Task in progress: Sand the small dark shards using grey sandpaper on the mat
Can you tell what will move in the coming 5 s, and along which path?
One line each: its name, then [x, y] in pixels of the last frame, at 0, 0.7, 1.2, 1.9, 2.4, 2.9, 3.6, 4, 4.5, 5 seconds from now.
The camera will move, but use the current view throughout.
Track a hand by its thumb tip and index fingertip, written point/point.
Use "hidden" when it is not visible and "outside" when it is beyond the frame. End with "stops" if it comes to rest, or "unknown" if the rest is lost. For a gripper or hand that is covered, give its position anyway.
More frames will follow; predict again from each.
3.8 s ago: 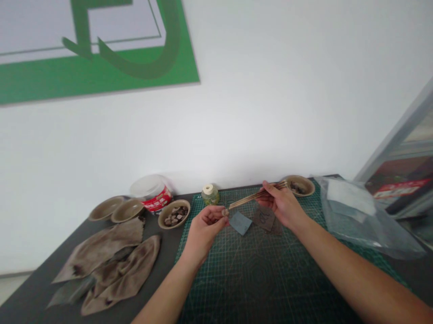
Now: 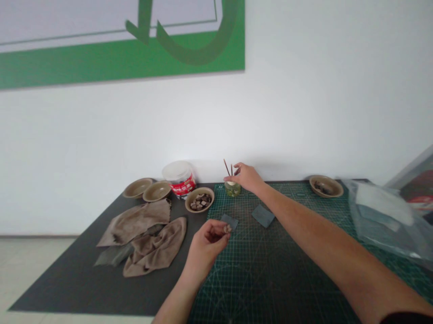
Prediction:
small dark shard: [228, 229] [289, 193] hidden hidden hidden hidden hidden hidden hidden hidden
small dark shard: hidden hidden hidden hidden hidden hidden hidden [205, 196] [222, 226] [268, 253]
left hand: [232, 237]/[227, 229] [292, 198]/[287, 194] [326, 189]/[323, 185] [304, 233]/[314, 232] [196, 205]/[203, 199] [212, 203]/[212, 199] [211, 202]/[210, 199] [209, 203]/[208, 200] [224, 230]/[221, 220] [269, 252]/[271, 245]
right hand: [226, 180]/[234, 170] [325, 252]/[319, 252] [355, 277]/[346, 276] [340, 269]/[333, 271] [330, 259]/[327, 253] [327, 257]/[322, 254] [331, 258]/[325, 256] [332, 253]/[327, 252] [333, 253]/[328, 255] [331, 257]/[327, 259]

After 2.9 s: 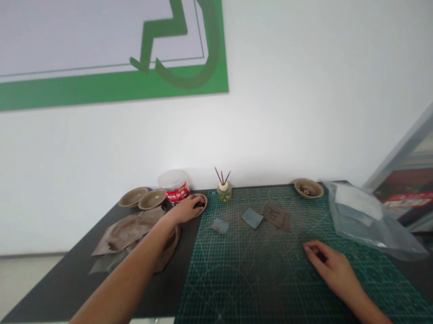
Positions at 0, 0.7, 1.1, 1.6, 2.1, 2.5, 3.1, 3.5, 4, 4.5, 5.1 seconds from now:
small dark shard: hidden hidden [198, 202] [212, 227] [252, 248] [263, 254] [266, 269] [265, 257] [285, 258] [277, 254] [268, 241]
grey-brown sandpaper piece: [285, 222] [285, 222] [285, 222] [285, 222] [285, 222] [285, 222] [285, 222] [285, 222] [285, 222] [283, 215] [292, 212]
left hand: [205, 208]/[205, 204] [203, 207]/[203, 204] [202, 207]/[201, 205] [214, 230]/[211, 221] [253, 246]/[256, 241] [268, 244]/[268, 242] [271, 268]/[275, 265] [270, 255]/[268, 255] [289, 262]/[287, 257] [281, 260]/[282, 255] [272, 246]/[273, 240]
right hand: [308, 251]/[305, 249] [311, 251]/[307, 250] [312, 247]/[310, 247] [312, 246]/[310, 249] [311, 250]/[308, 253] [310, 247]/[307, 250] [310, 247]/[307, 248] [299, 225]/[295, 223] [288, 229]/[288, 209] [280, 225]/[279, 204] [290, 221]/[291, 208]

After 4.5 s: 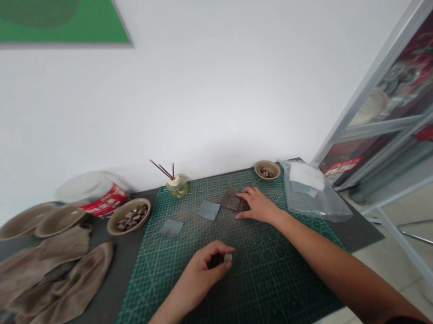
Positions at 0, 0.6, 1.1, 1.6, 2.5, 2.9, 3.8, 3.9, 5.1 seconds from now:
small dark shard: [228, 257] [219, 244] [211, 215] [210, 217] [216, 218] [209, 226] [211, 227] [212, 225] [210, 222]
grey-brown sandpaper piece: [242, 205] [250, 201] [228, 208] [225, 209] [226, 217] [214, 223] hidden hidden [220, 224]
left hand: [232, 263]/[234, 256] [223, 249]/[225, 241] [214, 219]/[212, 210] [211, 219]/[207, 221] [215, 224]/[213, 224] [213, 225]/[212, 229] [214, 226]/[210, 231] [214, 226]/[210, 231] [212, 227]/[209, 228]
right hand: [237, 218]/[237, 196] [247, 211]/[248, 197] [236, 210]/[229, 198] [229, 211]/[232, 212] [225, 219]/[215, 212] [224, 230]/[208, 215] [223, 230]/[209, 213] [223, 231]/[209, 213] [223, 231]/[210, 217]

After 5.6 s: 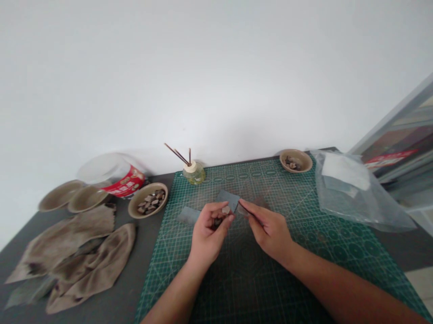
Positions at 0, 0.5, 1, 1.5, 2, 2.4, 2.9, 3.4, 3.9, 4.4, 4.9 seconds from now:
small dark shard: [227, 211] [229, 218] [231, 218] [228, 214] [240, 217] [237, 220] [235, 222] stops
grey-brown sandpaper piece: [244, 211] [241, 215] [239, 220] [249, 212] [256, 217] [252, 215] [248, 220] stops
left hand: [230, 217]/[226, 207] [233, 221]/[229, 227] [233, 222]/[229, 227] [230, 217]/[222, 223] [238, 223]/[230, 217] [240, 228]/[236, 219] [241, 230]/[236, 223] [242, 231]/[236, 226] [241, 231]/[235, 224] [243, 231]/[237, 225] [243, 231]/[236, 228]
right hand: [251, 218]/[240, 202] [246, 229]/[232, 210] [246, 231]/[234, 210] [248, 218]/[255, 221] [250, 219]/[251, 214] [248, 222]/[245, 215] [244, 227]/[238, 222] stops

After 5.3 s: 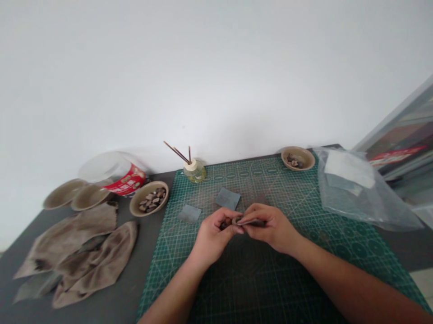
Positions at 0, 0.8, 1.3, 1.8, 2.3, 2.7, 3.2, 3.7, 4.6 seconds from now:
small dark shard: [235, 221] [236, 214] [239, 216] [225, 206] [228, 211] [257, 250] [262, 227] [257, 240] [258, 242]
grey-brown sandpaper piece: [250, 221] [255, 212] [249, 216] [254, 208] [252, 241] [262, 264] [261, 249] [257, 251] [256, 246]
left hand: [242, 228]/[239, 221] [236, 216]/[234, 218] [238, 221]/[237, 222] [225, 210]/[225, 209] [227, 221]/[225, 214] [259, 251]/[255, 255] [251, 251]/[256, 240] [253, 251]/[258, 241] [251, 248]/[254, 241]
right hand: [244, 231]/[236, 226] [250, 216]/[243, 209] [248, 222]/[239, 213] [252, 213]/[245, 209] [254, 243]/[253, 223] [263, 263]/[255, 250] [269, 236]/[261, 222] [261, 254]/[256, 249] [263, 252]/[262, 252]

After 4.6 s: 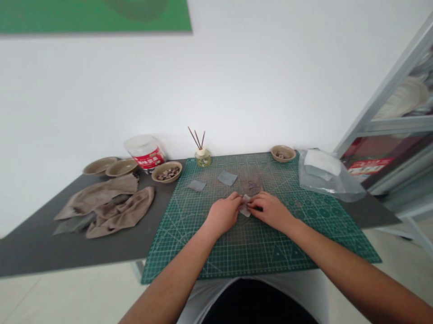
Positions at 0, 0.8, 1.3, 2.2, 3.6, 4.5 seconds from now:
left hand: [242, 206]/[245, 205] [241, 206]/[245, 205] [240, 205]/[245, 204] [242, 205]/[245, 204] [242, 205]/[245, 204] [235, 198]/[240, 194]
right hand: [251, 209]/[250, 210] [253, 206]/[253, 208] [253, 209]/[251, 209] [252, 207]/[254, 209] [254, 208]/[255, 210] [257, 206]/[255, 203]

